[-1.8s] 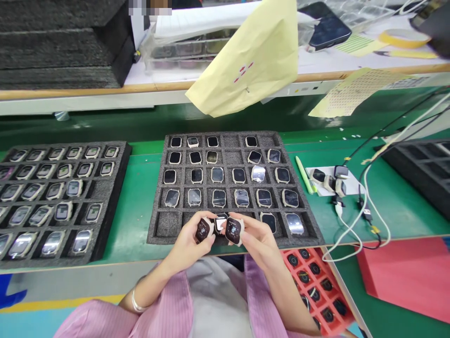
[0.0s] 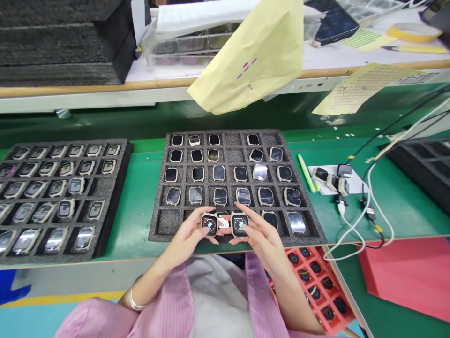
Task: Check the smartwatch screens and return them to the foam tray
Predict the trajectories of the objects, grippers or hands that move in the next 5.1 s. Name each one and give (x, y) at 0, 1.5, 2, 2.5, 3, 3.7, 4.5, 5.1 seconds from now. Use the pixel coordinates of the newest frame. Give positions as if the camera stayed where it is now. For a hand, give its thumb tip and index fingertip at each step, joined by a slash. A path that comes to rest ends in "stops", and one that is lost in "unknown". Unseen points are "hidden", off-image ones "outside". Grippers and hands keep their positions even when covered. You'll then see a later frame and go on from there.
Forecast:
silver square smartwatch: (209, 224) (205, 228) (204, 229) (202, 227) (200, 227) (209, 225) (203, 226) (206, 214)
silver square smartwatch: (239, 224) (237, 232) (235, 232) (239, 230) (241, 233) (239, 225) (233, 228) (237, 218)
left hand: (209, 227)/(215, 208) (214, 234)/(216, 217) (214, 233)/(214, 219) (212, 230)/(212, 216) (211, 230)/(210, 216) (209, 228)/(214, 209) (213, 230)/(214, 214) (217, 218)/(216, 204)
right hand: (244, 224)/(237, 202) (243, 237)/(235, 217) (240, 236)/(233, 215) (244, 234)/(236, 214) (246, 237)/(237, 216) (241, 227)/(238, 203) (238, 230)/(233, 211) (243, 221)/(238, 204)

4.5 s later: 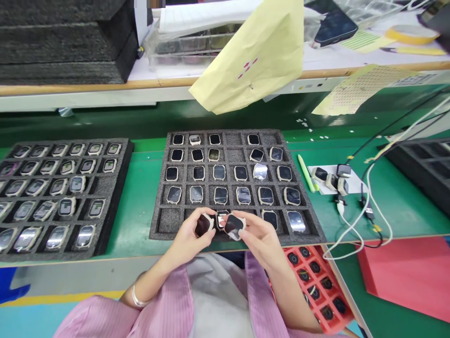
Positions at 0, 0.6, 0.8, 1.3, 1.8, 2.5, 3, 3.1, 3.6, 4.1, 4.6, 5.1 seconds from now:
silver square smartwatch: (204, 224) (206, 213) (206, 213) (205, 216) (208, 215) (209, 217) (208, 216) (210, 214) (213, 218) (214, 220) (213, 220) (211, 223)
silver square smartwatch: (234, 226) (238, 217) (239, 219) (238, 222) (241, 220) (241, 218) (240, 219) (238, 215) (241, 216) (244, 219) (250, 221) (247, 221)
left hand: (214, 228)/(215, 213) (218, 216)/(216, 202) (217, 217)/(216, 202) (218, 220)/(216, 206) (218, 220)/(217, 206) (218, 223)/(218, 207) (219, 222)/(218, 206) (221, 223)/(218, 200) (213, 220)/(218, 201) (216, 221)/(220, 204) (216, 223)/(218, 205) (216, 220)/(219, 209)
right hand: (239, 228)/(234, 209) (244, 219)/(239, 202) (245, 222)/(239, 204) (244, 226)/(237, 209) (247, 221)/(239, 205) (248, 219)/(240, 205) (245, 219)/(237, 203) (244, 215)/(236, 199) (247, 216)/(242, 195) (245, 215)/(241, 199) (246, 228)/(244, 205) (264, 221)/(262, 211)

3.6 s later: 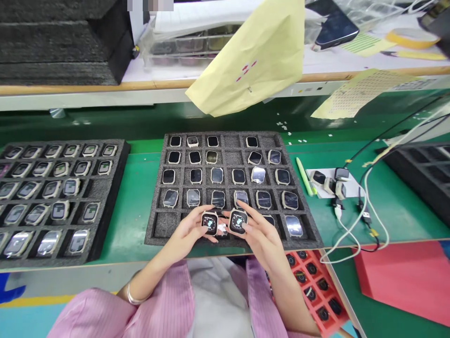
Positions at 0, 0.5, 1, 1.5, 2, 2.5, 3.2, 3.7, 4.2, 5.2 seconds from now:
silver square smartwatch: (210, 223) (210, 225) (209, 226) (207, 229) (192, 220) (208, 219) (206, 227) (205, 227) (204, 227) (199, 227)
silver square smartwatch: (238, 222) (241, 225) (247, 227) (243, 230) stops
silver square smartwatch: (269, 222) (269, 222) (269, 222) (268, 225) (279, 226) (248, 224) (250, 233) (249, 236) (252, 238) (260, 242)
left hand: (209, 226)/(215, 206) (212, 227)/(217, 208) (212, 229)/(215, 210) (212, 227)/(215, 214) (202, 233)/(197, 202) (218, 225)/(214, 205) (217, 232)/(216, 219) (214, 234)/(214, 218) (213, 233)/(214, 217) (211, 231)/(209, 218)
right hand: (244, 222)/(239, 200) (242, 221)/(238, 203) (242, 234)/(241, 210) (261, 226)/(259, 215) (274, 224)/(272, 220) (255, 228)/(245, 206) (257, 235)/(247, 216) (254, 238)/(246, 218) (257, 243)/(248, 221) (265, 246)/(253, 224)

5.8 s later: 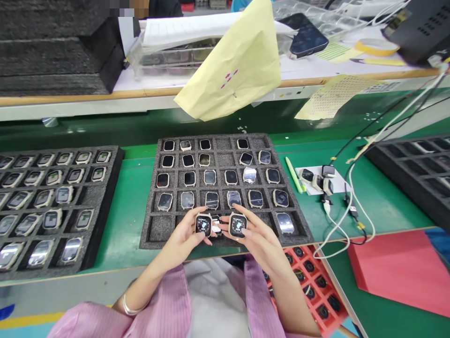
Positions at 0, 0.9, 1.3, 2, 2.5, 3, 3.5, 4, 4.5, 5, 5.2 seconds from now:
silver square smartwatch: (203, 225) (204, 229) (198, 230) (195, 225) (178, 226) (174, 227) stops
silver square smartwatch: (238, 224) (241, 230) (259, 225) (259, 229) stops
silver square smartwatch: (285, 223) (285, 223) (285, 223) (286, 224) (290, 230) (297, 221) (271, 219) (236, 220) (243, 214) (230, 227) (229, 227)
silver square smartwatch: (165, 201) (165, 201) (165, 201) (165, 201) (165, 201) (162, 200) (176, 202) (195, 217) (200, 218) (197, 222) (198, 223)
left hand: (207, 230)/(208, 207) (206, 230)/(208, 209) (208, 227)/(209, 214) (203, 224)/(204, 210) (187, 232)/(183, 208) (164, 199)/(159, 197) (177, 200)/(181, 196) (205, 217)/(206, 203) (209, 219)/(208, 193) (206, 225)/(209, 204) (207, 225)/(210, 206)
right hand: (243, 228)/(234, 204) (236, 242)/(239, 206) (258, 230)/(255, 210) (281, 222)/(282, 222) (284, 227)/(286, 227) (304, 219)/(295, 205) (278, 214)/(268, 200) (245, 218)/(235, 204) (251, 214)/(240, 200) (236, 226)/(228, 210) (234, 227)/(226, 211)

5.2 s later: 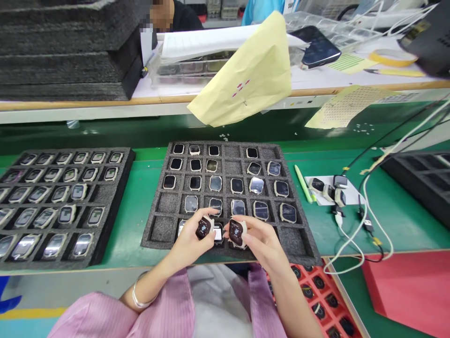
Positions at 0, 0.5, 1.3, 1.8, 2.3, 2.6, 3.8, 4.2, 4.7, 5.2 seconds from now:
silver square smartwatch: (237, 233) (240, 234) (245, 235) (238, 232) (239, 234) (240, 235) (302, 242) (296, 242) stops
silver square smartwatch: (288, 213) (288, 213) (288, 213) (288, 213) (288, 213) (288, 213) (288, 213) (281, 210) (287, 225) (246, 234)
left hand: (213, 230)/(217, 211) (211, 230)/(214, 212) (208, 230)/(211, 215) (210, 225)/(211, 207) (209, 230)/(214, 209) (210, 231)/(214, 210) (205, 228)/(203, 205) (208, 229)/(208, 206) (210, 232)/(209, 206) (214, 233)/(212, 208)
right hand: (242, 234)/(233, 217) (243, 236)/(235, 217) (252, 237)/(242, 219) (248, 230)/(236, 212) (243, 230)/(237, 209) (241, 230)/(237, 210) (298, 243)/(292, 222) (278, 206)/(283, 203) (290, 216)/(287, 199) (259, 232)/(252, 214)

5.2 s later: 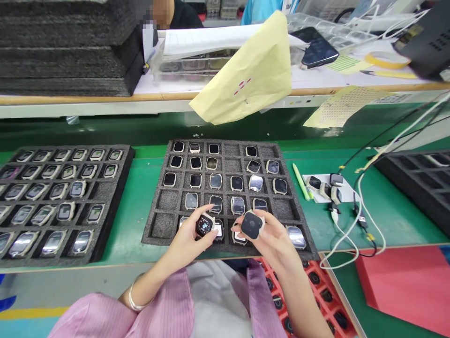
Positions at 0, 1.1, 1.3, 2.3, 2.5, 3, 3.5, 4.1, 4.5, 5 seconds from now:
silver square smartwatch: (205, 224) (204, 228) (204, 227) (202, 224) (200, 222) (201, 223) (206, 223) (205, 222) (202, 226) (195, 201)
silver square smartwatch: (252, 225) (243, 233) (245, 232) (247, 230) (248, 228) (247, 231) (240, 225) (241, 225) (241, 229) (253, 218)
left hand: (215, 229)/(213, 204) (213, 233)/(217, 214) (213, 232)/(216, 213) (212, 229)/(214, 210) (210, 225)/(210, 207) (211, 228)/(212, 208) (207, 225)/(212, 204) (210, 226)/(213, 207) (214, 231)/(215, 213) (206, 206)/(206, 187)
right hand: (260, 227)/(253, 210) (249, 236)/(237, 217) (251, 237)/(238, 217) (252, 234)/(241, 214) (253, 231)/(242, 212) (252, 232)/(240, 213) (245, 225)/(237, 204) (244, 223)/(238, 202) (246, 235)/(241, 216) (256, 219)/(246, 202)

